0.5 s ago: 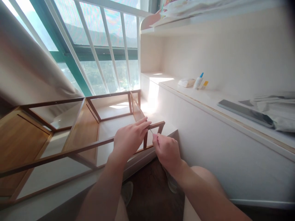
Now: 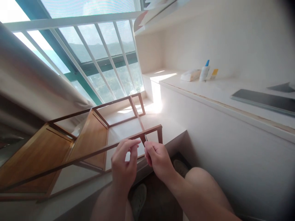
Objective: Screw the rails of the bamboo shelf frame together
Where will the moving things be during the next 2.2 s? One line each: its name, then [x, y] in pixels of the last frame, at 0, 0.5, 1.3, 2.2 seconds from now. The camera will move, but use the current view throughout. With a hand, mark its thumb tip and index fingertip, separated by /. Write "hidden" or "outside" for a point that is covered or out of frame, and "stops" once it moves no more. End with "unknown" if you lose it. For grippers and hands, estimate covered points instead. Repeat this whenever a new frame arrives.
small silver hex key: [146, 139] [146, 139] [149, 145] [149, 143]
left hand: [137, 146]/[140, 141] [146, 139]/[150, 139] stops
right hand: [147, 142]/[148, 160] [146, 142]/[149, 159] [153, 150]/[155, 144] [152, 148]/[153, 145]

